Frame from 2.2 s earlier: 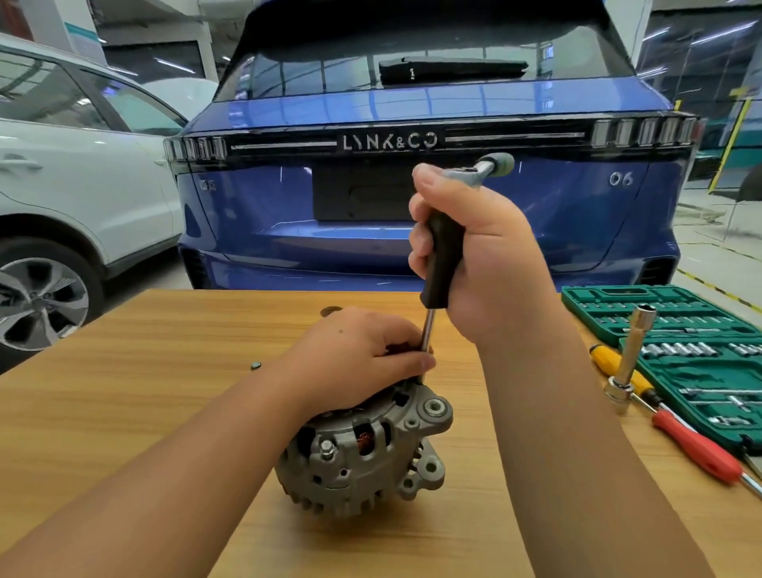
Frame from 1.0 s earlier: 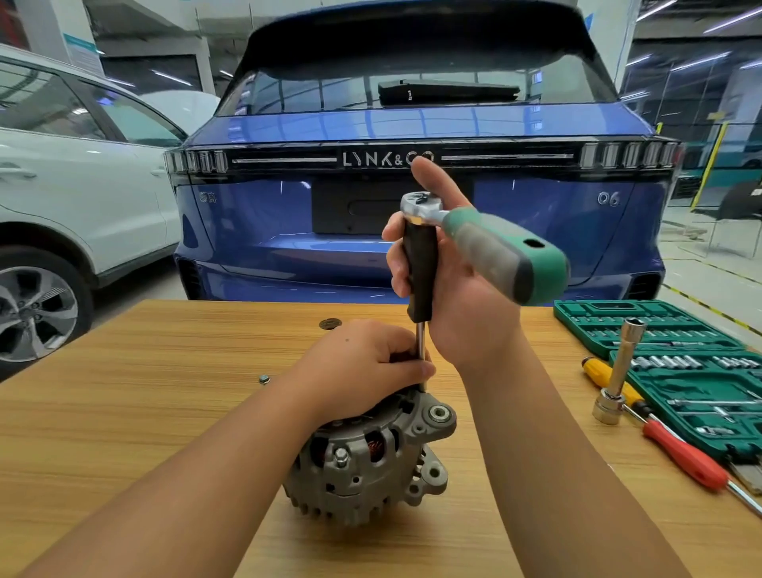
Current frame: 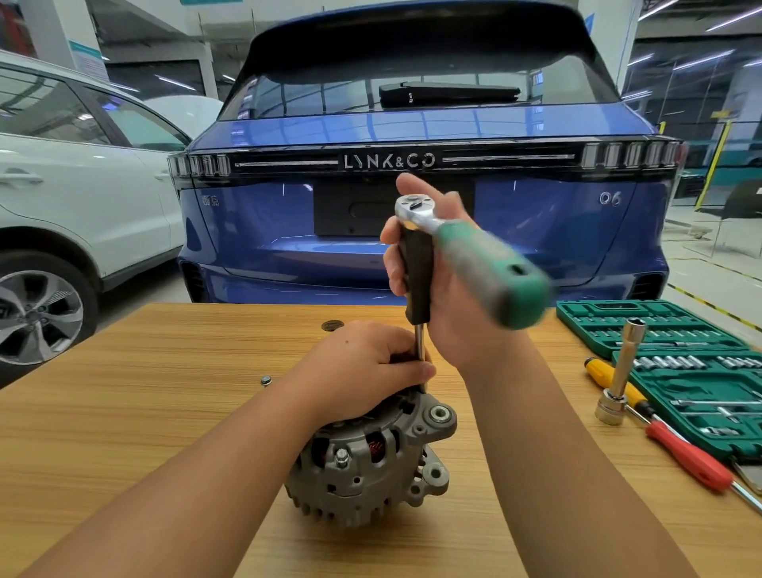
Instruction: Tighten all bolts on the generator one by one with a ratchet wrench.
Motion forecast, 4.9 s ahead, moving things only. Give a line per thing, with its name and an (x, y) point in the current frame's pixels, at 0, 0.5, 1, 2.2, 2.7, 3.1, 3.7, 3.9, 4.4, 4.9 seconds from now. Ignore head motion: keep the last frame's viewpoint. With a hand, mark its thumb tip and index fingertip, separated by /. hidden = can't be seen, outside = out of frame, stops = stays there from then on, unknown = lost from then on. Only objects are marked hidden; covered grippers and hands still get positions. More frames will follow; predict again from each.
green-handled ratchet wrench with black extension driver: (416, 211) (418, 207) (454, 207) (445, 204) (429, 208) (476, 208) (426, 208) (447, 204) (420, 211) (452, 207)
right hand: (431, 195)/(396, 187) (391, 232)/(395, 179) (406, 209)/(411, 227) (406, 216)/(407, 202) (423, 191)/(398, 165) (425, 204)/(432, 220) (447, 201)/(402, 176) (415, 198)/(410, 209) (396, 234)/(400, 177) (410, 204)/(411, 218)

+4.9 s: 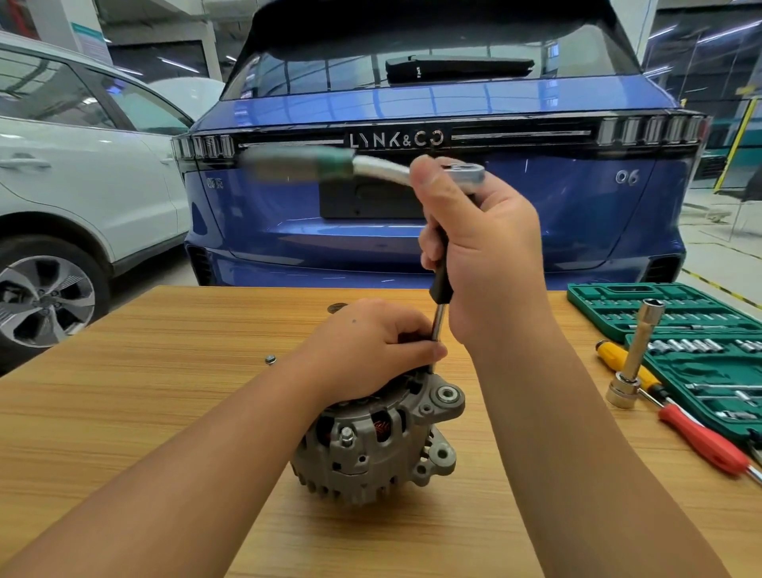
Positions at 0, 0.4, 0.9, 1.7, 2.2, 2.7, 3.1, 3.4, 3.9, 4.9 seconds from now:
green-handled ratchet wrench with black extension driver: (463, 176) (442, 179) (462, 176) (438, 179) (489, 176) (438, 177) (456, 174) (437, 176) (454, 174) (440, 178)
right hand: (418, 173)/(419, 189) (406, 199)/(412, 143) (419, 172)/(416, 173) (421, 199)/(417, 148) (440, 179)/(442, 193) (466, 167)/(415, 143) (422, 190)/(426, 156) (435, 195)/(421, 141) (415, 192)/(420, 169) (405, 200)/(414, 145)

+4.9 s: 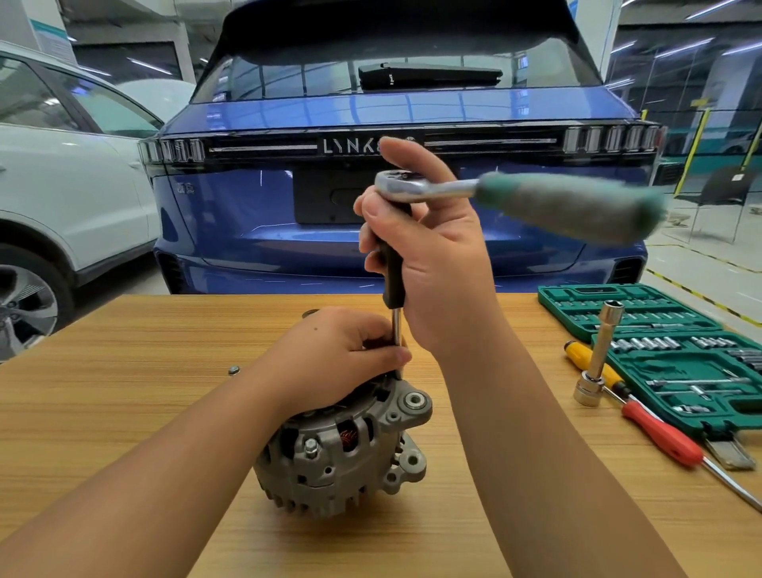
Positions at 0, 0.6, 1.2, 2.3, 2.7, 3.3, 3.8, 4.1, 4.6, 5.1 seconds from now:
green-handled ratchet wrench with black extension driver: (399, 185) (438, 185) (391, 186) (424, 184) (398, 182) (415, 179) (391, 183) (429, 180) (386, 183) (413, 179)
right hand: (365, 207)/(372, 152) (388, 184)/(393, 208) (426, 176)/(371, 154) (380, 184)/(383, 206) (379, 208)/(383, 156) (382, 196)/(382, 193) (417, 182)/(375, 164) (385, 191)/(390, 210) (403, 202)/(375, 162) (380, 197)/(374, 192)

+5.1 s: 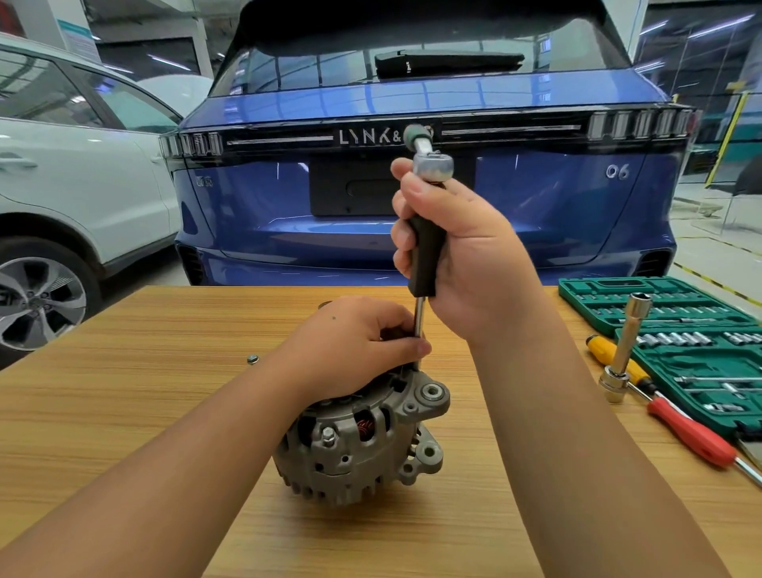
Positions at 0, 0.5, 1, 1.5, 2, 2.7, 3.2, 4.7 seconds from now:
green-handled ratchet wrench with black extension driver: (433, 166) (408, 170) (473, 168) (410, 172) (434, 167) (456, 169) (409, 170) (434, 167)
right hand: (399, 184)/(392, 179) (417, 189)/(389, 142) (422, 169)/(418, 194) (430, 172)/(387, 139) (397, 188)/(407, 147) (408, 165)/(414, 193) (399, 200)/(393, 135) (398, 189)/(407, 139)

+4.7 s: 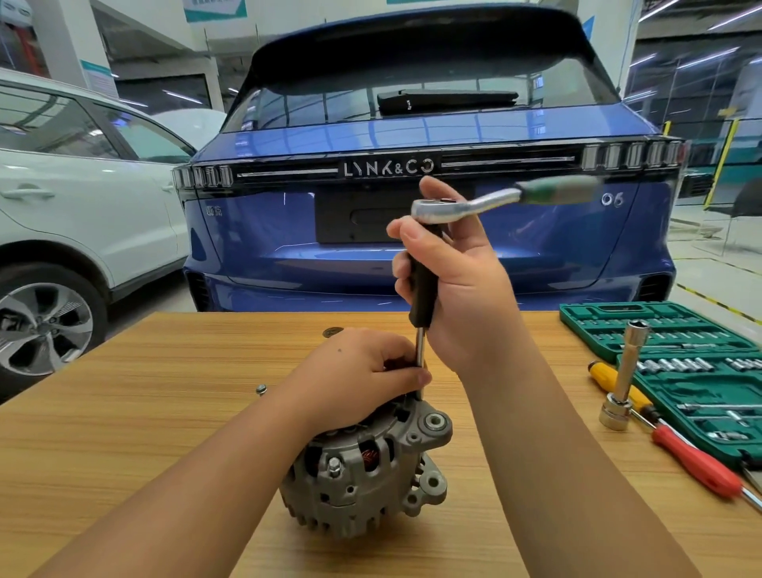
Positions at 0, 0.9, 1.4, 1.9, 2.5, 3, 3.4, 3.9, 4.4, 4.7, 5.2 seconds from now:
green-handled ratchet wrench with black extension driver: (433, 211) (427, 212) (418, 218) (419, 215) (451, 212) (424, 216) (451, 213) (416, 214) (459, 215) (423, 212) (424, 211)
right hand: (400, 231)/(409, 186) (397, 231)/(406, 183) (410, 206)/(391, 192) (386, 240)/(395, 187) (406, 215)/(413, 230) (407, 236)/(402, 184) (409, 208)/(412, 236) (386, 242)/(395, 188) (416, 207)/(417, 231) (392, 233)/(401, 185) (430, 198)/(405, 209)

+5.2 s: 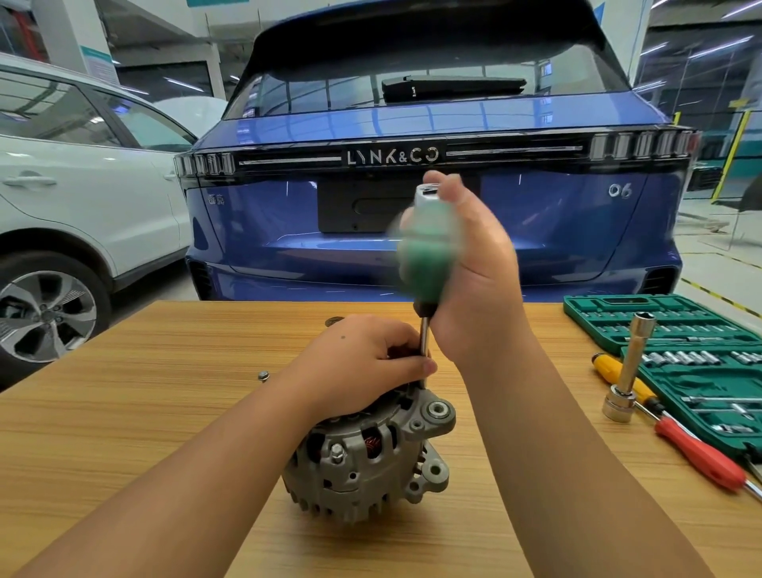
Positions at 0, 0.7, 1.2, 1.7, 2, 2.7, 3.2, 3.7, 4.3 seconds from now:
green-handled ratchet wrench with black extension driver: (429, 195) (417, 196) (424, 196) (420, 197) (427, 200) (442, 198) (434, 199) (463, 195) (411, 201)
right hand: (436, 181)/(410, 194) (388, 225)/(401, 169) (421, 190)/(405, 196) (387, 225)/(400, 176) (446, 215)/(402, 176) (406, 217)/(411, 172) (470, 188)/(403, 175) (417, 210)/(418, 186) (421, 179)/(388, 177)

